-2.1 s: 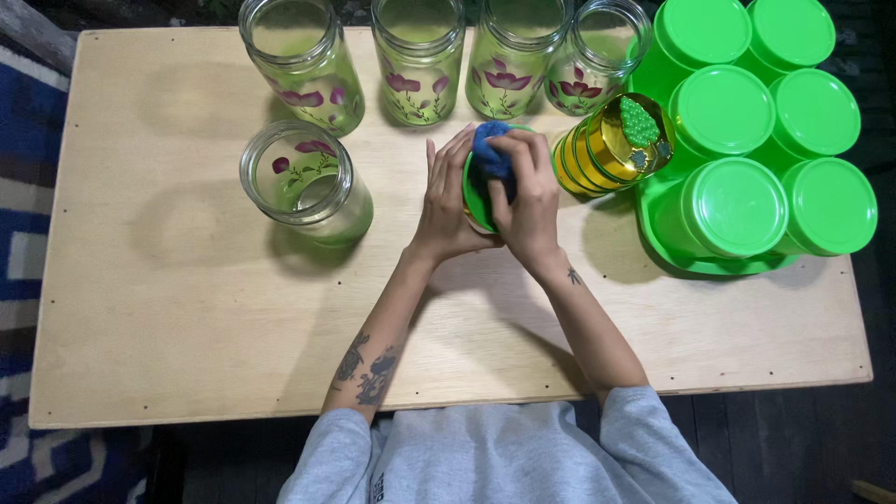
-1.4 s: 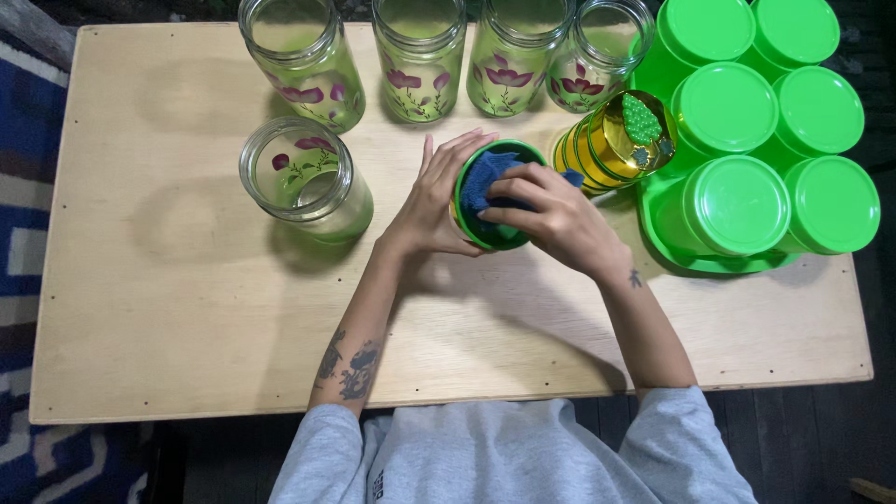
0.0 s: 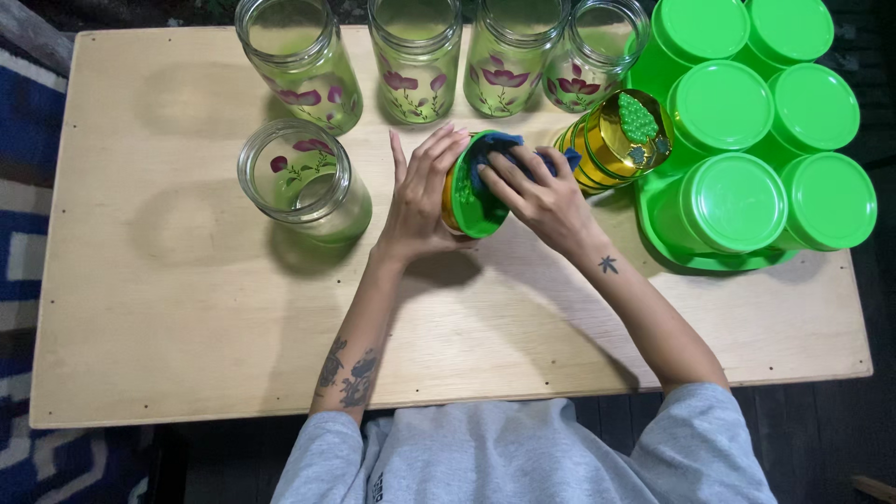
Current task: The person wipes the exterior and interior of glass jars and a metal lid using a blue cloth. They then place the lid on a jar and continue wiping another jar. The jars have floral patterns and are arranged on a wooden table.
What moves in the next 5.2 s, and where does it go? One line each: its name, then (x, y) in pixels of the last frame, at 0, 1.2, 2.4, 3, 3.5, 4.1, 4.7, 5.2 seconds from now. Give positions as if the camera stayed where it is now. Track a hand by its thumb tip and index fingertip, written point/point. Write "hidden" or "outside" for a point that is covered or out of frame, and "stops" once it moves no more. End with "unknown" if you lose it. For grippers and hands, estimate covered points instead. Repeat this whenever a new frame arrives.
gold lid with green grapes: (476, 186) (472, 171) (482, 196) (472, 205) (457, 188) (453, 191) (461, 186) (468, 194)
blue cloth: (510, 157) (480, 190) (476, 200) (479, 153) (478, 189) (489, 150) (482, 225) (469, 194)
left hand: (495, 241)/(465, 142) (493, 216)/(458, 138) (480, 250)/(471, 147) (435, 192)/(473, 162) (448, 194)/(454, 138) (443, 181)/(458, 150) (432, 182)/(463, 156) (428, 169)/(474, 170)
right hand: (513, 189)/(486, 165) (500, 219)/(478, 197) (486, 221)/(460, 195) (492, 203)/(465, 186) (491, 222)/(467, 200) (490, 200)/(478, 188) (490, 228)/(490, 203) (478, 214)/(456, 175)

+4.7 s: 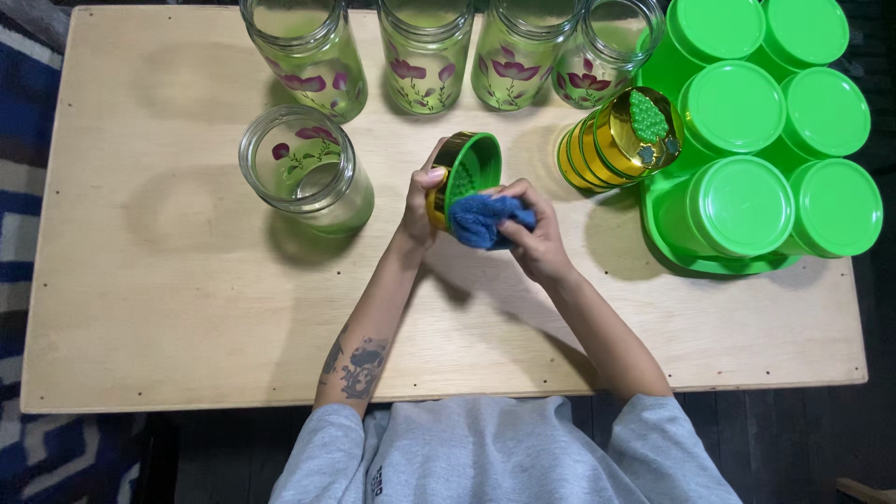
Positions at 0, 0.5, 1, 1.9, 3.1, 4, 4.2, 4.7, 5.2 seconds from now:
gold lid with green grapes: (465, 179) (472, 188) (462, 188) (469, 190) (450, 177) (452, 172) (459, 176) (460, 188) (483, 200)
blue cloth: (486, 220) (474, 189) (474, 197) (485, 195) (487, 222) (481, 215) (490, 195) (480, 192) (534, 210)
left hand: (436, 175)/(468, 149) (432, 161)/(479, 164) (421, 160)/(471, 161) (459, 178)/(472, 152) (411, 147)/(441, 165) (439, 170)/(447, 135) (448, 169)/(460, 141) (445, 179)/(462, 146) (457, 153)/(482, 134)
right hand: (494, 224)/(494, 198) (483, 209)/(462, 168) (486, 229)/(465, 213) (500, 224)/(476, 193) (517, 252)/(483, 244) (499, 233)/(470, 191) (502, 222)/(483, 196) (486, 234)/(469, 204) (508, 226)/(513, 201)

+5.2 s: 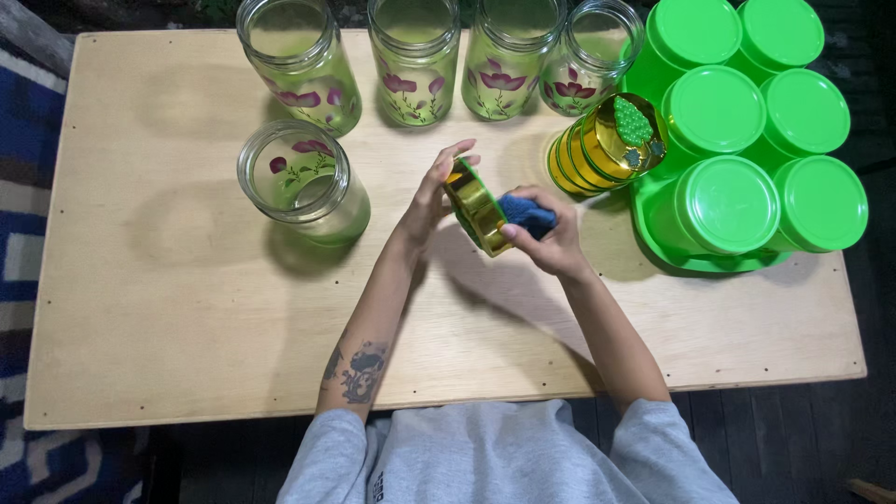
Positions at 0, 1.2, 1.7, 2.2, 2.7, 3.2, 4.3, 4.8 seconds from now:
gold lid with green grapes: (476, 206) (470, 173) (467, 145) (477, 174) (470, 138) (484, 157) (479, 178) (452, 151)
blue cloth: (525, 214) (512, 143) (468, 195) (510, 140) (467, 182) (481, 162) (527, 143) (510, 172)
left hand: (448, 161)/(473, 142) (475, 180)/(468, 194) (427, 159)/(449, 165) (445, 170)/(469, 177) (415, 153)/(441, 137) (427, 168)/(444, 151) (438, 168)/(465, 174) (389, 158)/(410, 138)
right hand: (500, 230)/(505, 206) (510, 149)/(507, 129) (448, 213)/(443, 195) (494, 144)/(491, 120) (449, 212)/(454, 178) (455, 192)/(467, 154) (505, 148)/(521, 115) (493, 182)/(500, 154)

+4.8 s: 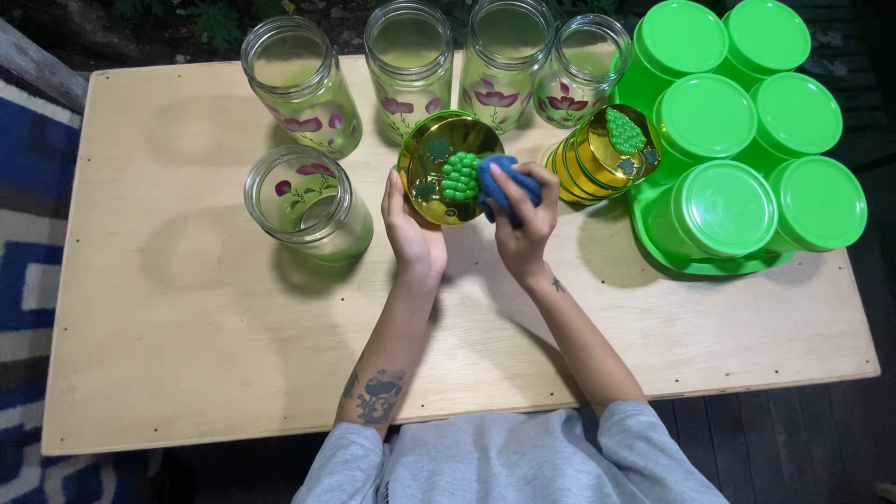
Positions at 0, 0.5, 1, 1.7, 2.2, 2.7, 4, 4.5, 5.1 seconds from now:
gold lid with green grapes: (451, 168) (469, 206) (452, 184) (476, 177) (465, 184) (465, 187) (463, 177) (485, 210) (508, 225)
blue cloth: (507, 186) (482, 179) (516, 186) (456, 209) (534, 184) (527, 192) (535, 210) (539, 252) (539, 252)
left hand: (390, 177)/(410, 157) (426, 185)/(448, 183) (394, 184)/(416, 167) (413, 182)/(433, 169) (414, 187)/(435, 166) (403, 175)/(426, 166) (386, 168)/(440, 153) (420, 188)/(466, 184) (453, 222)/(444, 201)
right hand: (492, 196)/(497, 169) (469, 202)/(461, 172) (499, 194)/(508, 165) (455, 231)/(438, 209) (526, 188)/(531, 163) (521, 188)/(519, 171) (523, 234)/(515, 219) (520, 261)/(540, 209) (499, 273)/(526, 180)

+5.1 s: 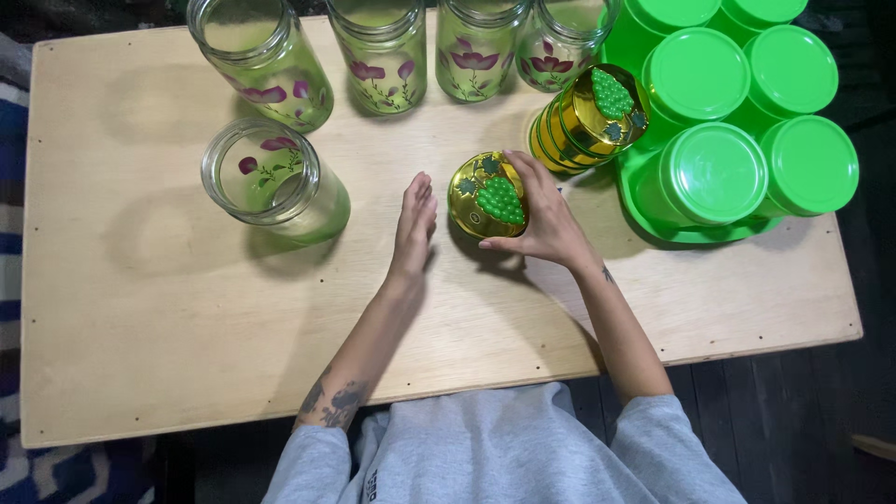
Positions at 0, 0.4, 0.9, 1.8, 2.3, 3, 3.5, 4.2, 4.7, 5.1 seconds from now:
gold lid with green grapes: (490, 197) (484, 194) (488, 188) (467, 126) (434, 143) (428, 150) (432, 145) (432, 152) (439, 149) (430, 155)
floral glass jar: (277, 182) (277, 182) (283, 178) (428, 168) (430, 189) stops
left hand: (432, 196)/(424, 174) (334, 240)/(200, 205) (343, 202)/(224, 173) (478, 200)/(387, 139) (443, 208)/(398, 131) (443, 214)/(400, 140) stops
right hand: (482, 248)/(508, 149) (478, 242)/(502, 145) (483, 233)/(504, 141) (474, 194)/(467, 59) (445, 208)/(429, 83) (466, 204)/(368, 146) (412, 174)/(456, 88) (456, 196)/(389, 133) (461, 172)/(512, 132) (465, 199)/(369, 162)

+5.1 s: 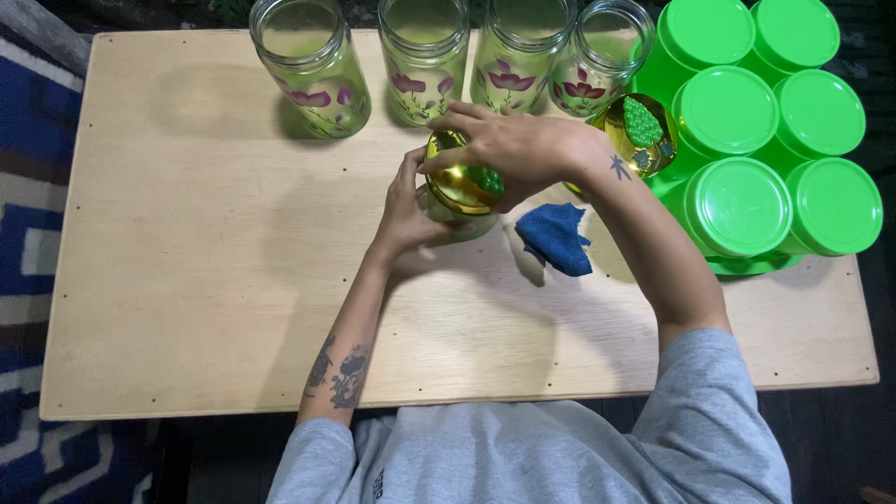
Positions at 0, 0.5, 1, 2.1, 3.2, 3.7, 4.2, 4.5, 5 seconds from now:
gold lid with green grapes: (469, 168) (469, 163) (488, 164) (372, 166) (143, 47) (158, 36) (187, 57) stops
floral glass jar: (462, 204) (462, 201) (479, 198) (385, 200) (193, 103) (202, 93) (227, 110) stops
floral glass jar: (311, 66) (311, 66) (311, 66) (311, 66) (311, 66) (311, 66) (311, 66) (347, 82) (451, 138)
left hand: (473, 231)/(436, 148) (475, 228)/(433, 143) (524, 219)/(442, 157) (380, 235)/(335, 180) (195, 107)/(137, 51) (206, 99)/(155, 41) (353, 136)/(270, 86) (390, 113)/(295, 72) (482, 185)/(407, 129)
right hand: (498, 212)/(411, 170) (461, 219)/(431, 133) (467, 182)/(480, 105) (409, 223)/(392, 131) (180, 130)/(214, 46) (189, 123)/(229, 39) (351, 124)/(366, 76) (396, 151)/(412, 86) (459, 194)/(487, 115)

